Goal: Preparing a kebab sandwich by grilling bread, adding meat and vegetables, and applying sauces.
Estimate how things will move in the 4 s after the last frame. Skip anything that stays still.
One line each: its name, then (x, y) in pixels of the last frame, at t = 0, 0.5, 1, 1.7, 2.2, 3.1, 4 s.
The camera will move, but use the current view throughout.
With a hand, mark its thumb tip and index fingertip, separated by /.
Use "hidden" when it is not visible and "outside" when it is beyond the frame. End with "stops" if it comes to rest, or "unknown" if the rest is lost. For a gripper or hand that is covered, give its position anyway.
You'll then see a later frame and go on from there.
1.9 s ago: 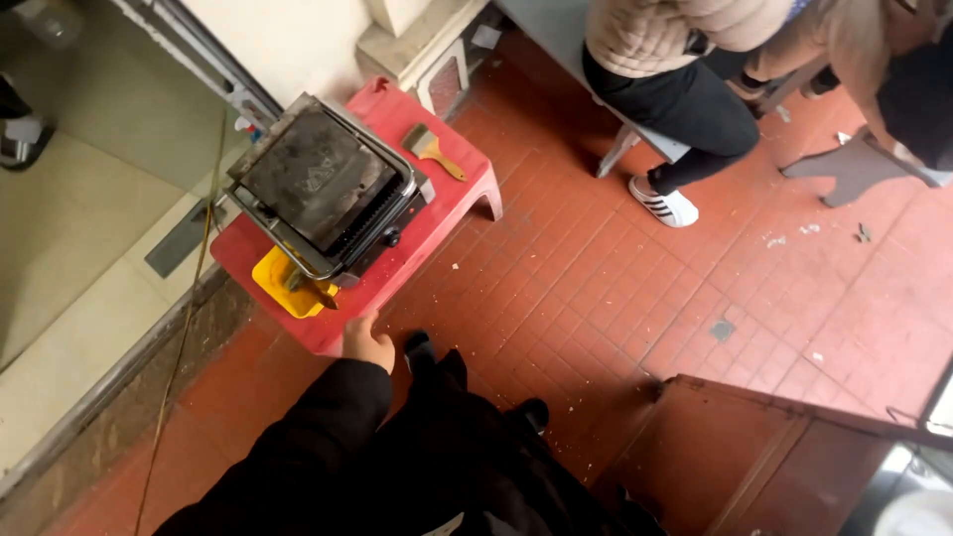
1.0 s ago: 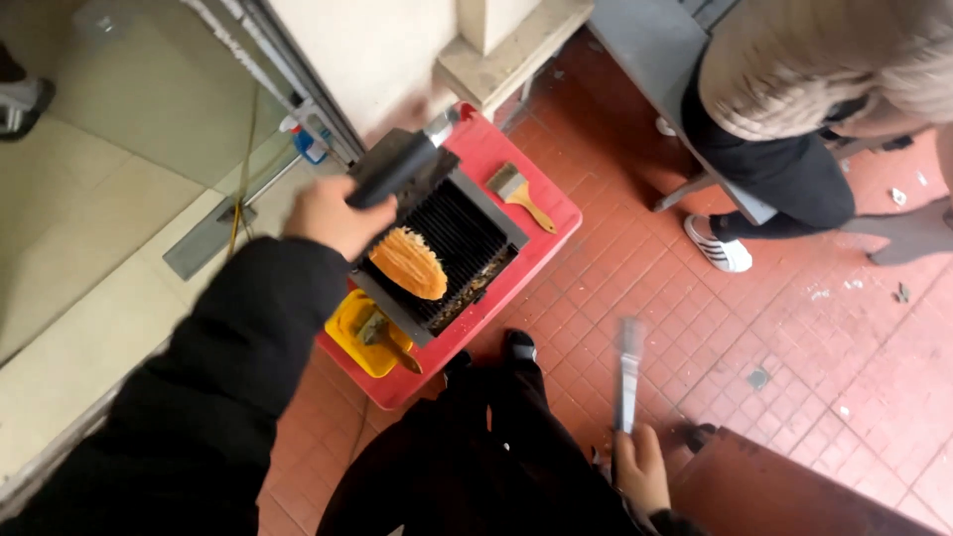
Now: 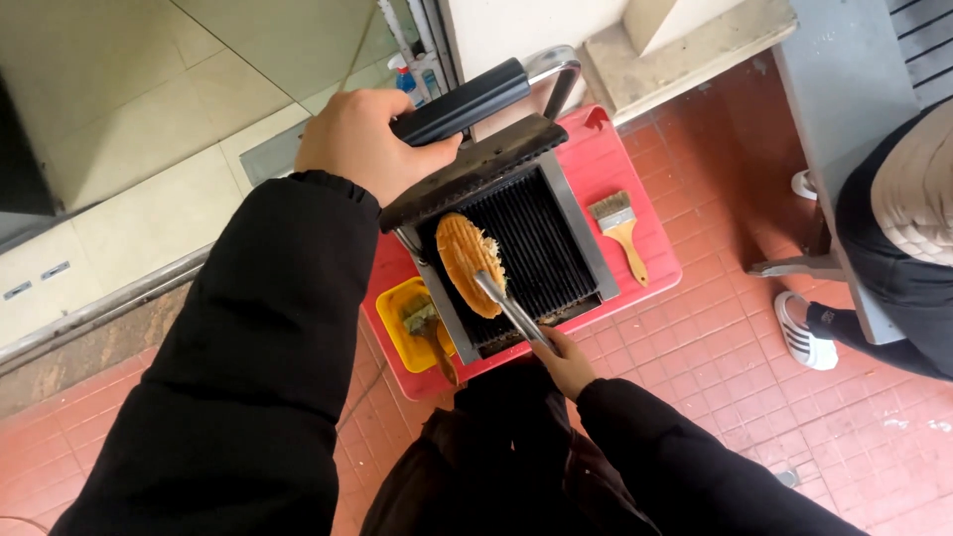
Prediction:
sandwich press lid: (474, 164) (466, 155) (481, 189) hidden hidden hidden hidden
flat toasted sandwich: (469, 265) (472, 262) (577, 377) outside outside outside outside
flat steel tongs: (515, 313) (500, 295) (594, 420) outside outside outside outside
left hand: (458, 141)/(412, 153) (453, 130)/(409, 141) (471, 162)/(419, 178) unknown
right hand: (533, 341)/(530, 341) (513, 330)/(514, 317) (590, 461)/(596, 445) outside outside outside outside

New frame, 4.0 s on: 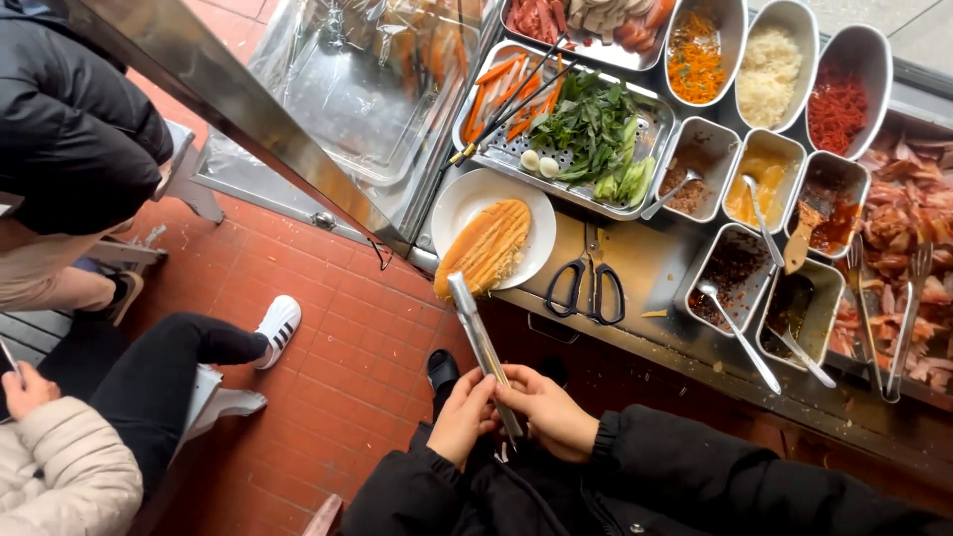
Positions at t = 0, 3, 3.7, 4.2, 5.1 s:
flat toasted sandwich: (484, 247) (470, 248) (474, 251) (463, 262) (476, 252)
flat steel tongs: (482, 354) (423, 310) (423, 302) (416, 327) (404, 346)
wooden brush with red sauce: (803, 235) (884, 233) (667, 244) (560, 244) (557, 243)
left hand: (493, 377)/(494, 367) (419, 350)/(431, 352) (415, 347)/(422, 335) (406, 364)/(407, 347) (395, 361)/(399, 347)
right hand: (495, 386)/(486, 375) outside/(950, 263) (777, 270)/(759, 263) (613, 237)/(606, 230) (611, 236)/(604, 231)

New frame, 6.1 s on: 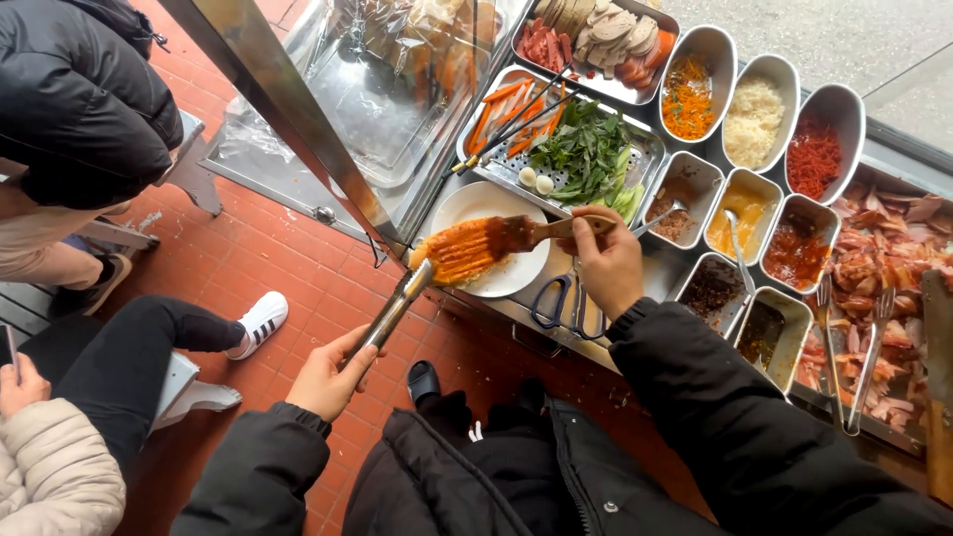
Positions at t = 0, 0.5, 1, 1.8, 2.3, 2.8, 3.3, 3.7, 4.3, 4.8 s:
flat steel tongs: (392, 313) (389, 314) (391, 317) (391, 316) (397, 313) (407, 279) (402, 261) (403, 269) (384, 276) (378, 283)
wooden brush with red sauce: (546, 231) (561, 229) (517, 238) (539, 233) (556, 239) (899, 263) (848, 282) (834, 268) (523, 220) (493, 244)
left hand: (372, 345)/(375, 322) (373, 348)/(375, 326) (375, 349)/(378, 327) (377, 351)/(379, 330) (383, 350)/(382, 325) (339, 306)/(366, 270) (310, 245)/(368, 237) (315, 275)/(376, 252) (330, 273)/(366, 262) (329, 283)/(359, 270)
right hand: (573, 222)/(566, 215) (586, 222)/(580, 217) (548, 227)/(543, 220) (557, 226)/(552, 222) (588, 230)/(582, 226) (946, 274)/(908, 285) (910, 317)/(897, 314) (863, 313)/(863, 299) (570, 195)/(564, 191) (538, 219)/(527, 209)

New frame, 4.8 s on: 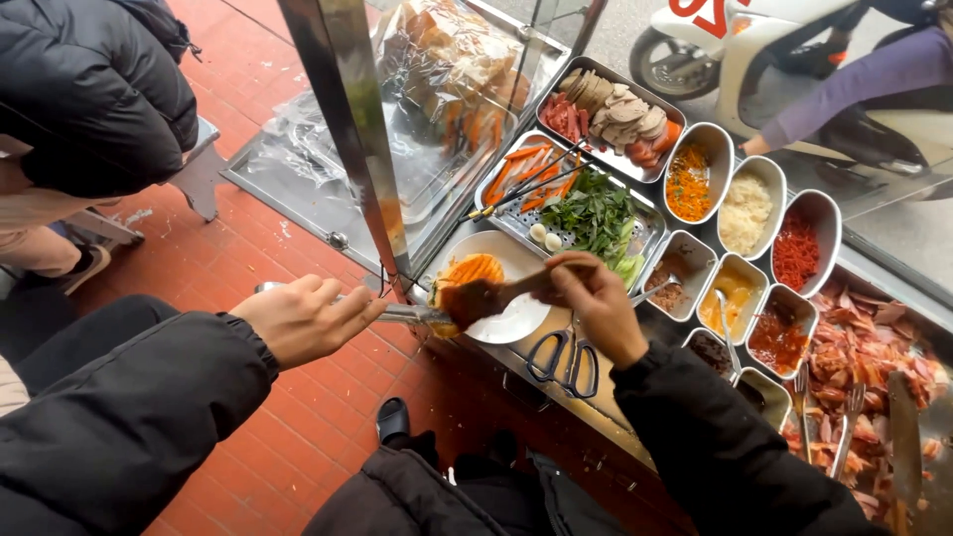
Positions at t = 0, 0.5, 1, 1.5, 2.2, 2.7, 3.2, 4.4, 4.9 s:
flat steel tongs: (395, 313) (391, 316) (390, 324) (405, 332) (409, 344) (487, 315) (614, 251) hidden hidden
wooden brush with red sauce: (509, 290) (506, 298) (510, 304) (517, 296) (849, 356) (767, 367) stops
left hand: (346, 306)/(378, 298) (344, 312)/(381, 300) (348, 320)/(378, 309) (358, 335)/(382, 324) (340, 364)/(372, 343) (437, 360)/(437, 310) (604, 279)/(582, 256) unknown
right hand: (554, 273)/(544, 262) (552, 277)/(542, 268) (549, 290)/(538, 278) (547, 296)/(538, 288) (903, 373)/(899, 371) (767, 452)/(774, 421) outside/(706, 521) outside outside

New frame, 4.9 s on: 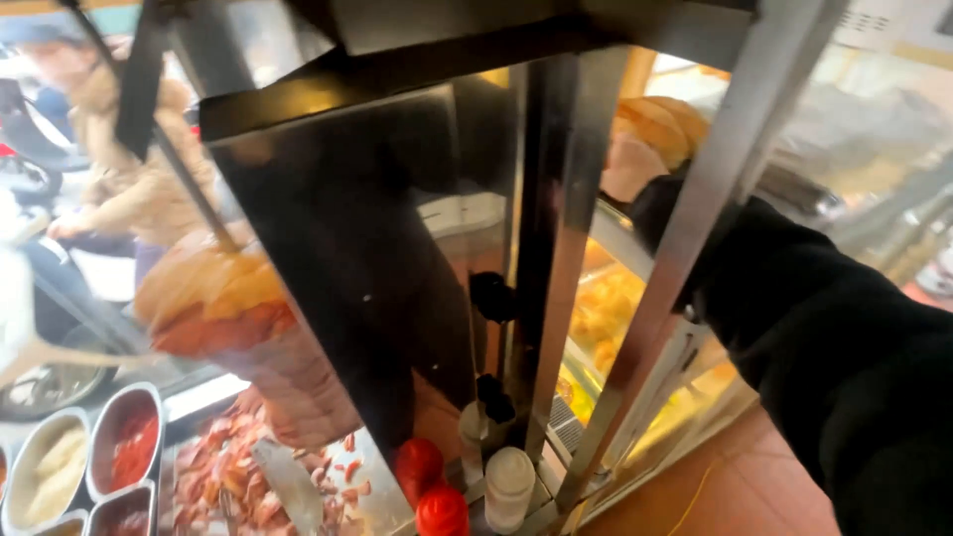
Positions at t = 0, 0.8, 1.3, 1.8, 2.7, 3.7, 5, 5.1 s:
white squeeze bottle: (508, 488) (508, 488) (508, 488) outside outside outside (532, 465) (532, 465)
red squeeze bottle: (442, 512) (442, 512) (442, 512) (442, 512) (442, 512) (442, 512) outside outside
right hand: (609, 186)/(620, 179) outside (560, 518)/(531, 532) outside/(530, 521) outside outside outside outside

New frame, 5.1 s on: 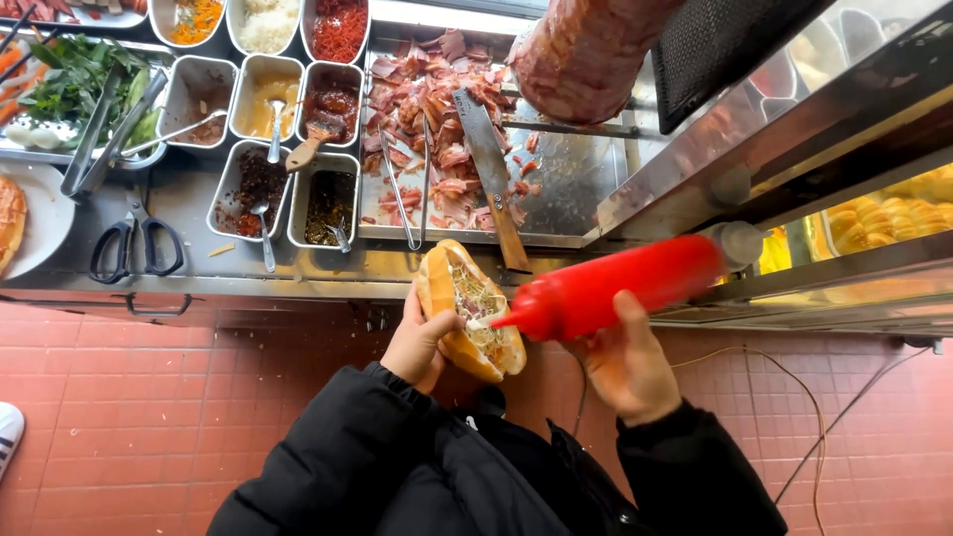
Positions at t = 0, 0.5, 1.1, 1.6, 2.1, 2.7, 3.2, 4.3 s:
split baguette with vegetables: (471, 311) (446, 311) (434, 290) (370, 290) (176, 252) (161, 211) (176, 202) (188, 194)
red squeeze bottle: (614, 289) (615, 274) (579, 211) (526, 288) (645, 249) (620, 244) stops
metal sauce spoon: (340, 234) (340, 234) (340, 234) (340, 234) (340, 234) (340, 223) (340, 227) (206, 173)
left hand: (466, 318)/(422, 270) (408, 333)/(397, 258) (419, 296)/(390, 238) (346, 292)/(342, 240) (129, 257)/(167, 231) (117, 200)/(149, 176) (135, 189)/(166, 166) (158, 188)/(172, 162)
right hand: (629, 272)/(592, 271) (545, 302)/(609, 248) (523, 265)/(578, 201) (553, 272)/(564, 267) (650, 251)/(596, 286) (352, 251)/(364, 271) (367, 250)/(368, 268) (236, 203)/(236, 220)

